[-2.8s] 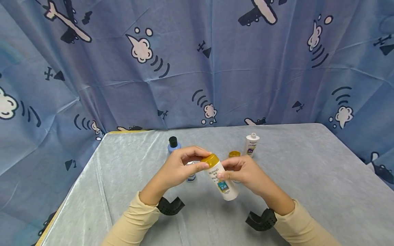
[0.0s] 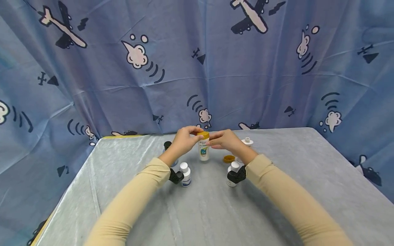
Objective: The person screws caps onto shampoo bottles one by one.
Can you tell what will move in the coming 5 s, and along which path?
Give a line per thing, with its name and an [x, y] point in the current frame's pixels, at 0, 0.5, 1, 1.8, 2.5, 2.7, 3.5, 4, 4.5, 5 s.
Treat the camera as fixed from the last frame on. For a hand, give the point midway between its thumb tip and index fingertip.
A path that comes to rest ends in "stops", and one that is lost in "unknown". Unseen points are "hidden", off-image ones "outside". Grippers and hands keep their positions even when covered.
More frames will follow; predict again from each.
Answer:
gold bottle cap: [229, 159] [229, 159] [229, 159] [229, 159] [229, 159] [229, 159] [230, 159] [230, 160] [230, 161] [228, 151]
left hand: [210, 134] [210, 136] [211, 137] [231, 145] [238, 155] [238, 155] [236, 158] [237, 160] [238, 162] [237, 152]
right hand: [213, 140] [213, 142] [213, 143] [229, 129] [258, 132] [259, 135] [252, 142] stops

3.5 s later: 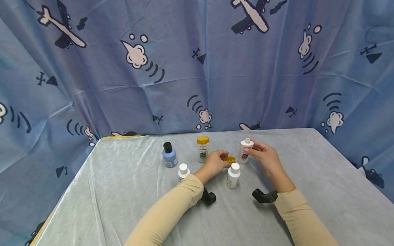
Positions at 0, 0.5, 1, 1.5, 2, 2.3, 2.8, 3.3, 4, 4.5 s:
white shampoo bottle with purple label: [245, 152] [245, 151] [246, 152] [246, 151] [248, 145] [247, 147] [241, 153] [226, 164] [224, 172] [224, 174]
gold bottle cap: [230, 160] [230, 161] [230, 162] [229, 152] [227, 144] [224, 143] [210, 142] [201, 146] [204, 157] [206, 162]
left hand: [237, 159] [238, 161] [238, 163] [237, 153] [235, 143] [230, 142] [216, 139] [206, 143] [210, 154] [212, 159]
right hand: [253, 143] [251, 146] [250, 147] [251, 145] [249, 141] [247, 142] [238, 147] [227, 158] [223, 166] [221, 169]

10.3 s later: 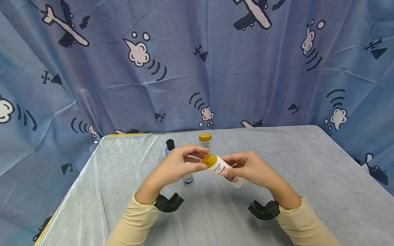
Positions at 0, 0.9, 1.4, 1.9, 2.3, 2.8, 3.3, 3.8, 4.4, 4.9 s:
white shampoo bottle with purple label: [226, 172] [227, 173] [226, 172] [226, 172] [226, 173] [226, 174] [226, 177] [225, 171] [221, 165] [222, 166]

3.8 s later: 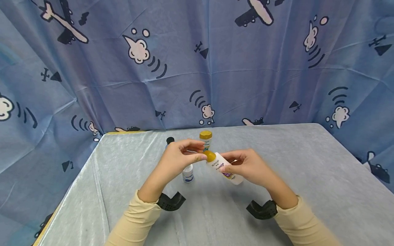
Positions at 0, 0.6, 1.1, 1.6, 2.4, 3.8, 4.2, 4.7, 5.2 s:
white shampoo bottle with purple label: [226, 169] [222, 163] [223, 164] [225, 170] [222, 162] [224, 170] [224, 161] [230, 134] [238, 139]
gold bottle cap: [211, 156] [208, 153] [208, 154] [209, 158] [209, 151] [211, 156] [215, 144] [229, 118] [238, 124]
left hand: [214, 152] [216, 152] [216, 153] [217, 157] [217, 152] [218, 156] [220, 143] [235, 118] [244, 124]
right hand: [225, 164] [222, 160] [223, 161] [224, 166] [224, 160] [225, 164] [225, 154] [236, 127] [244, 131]

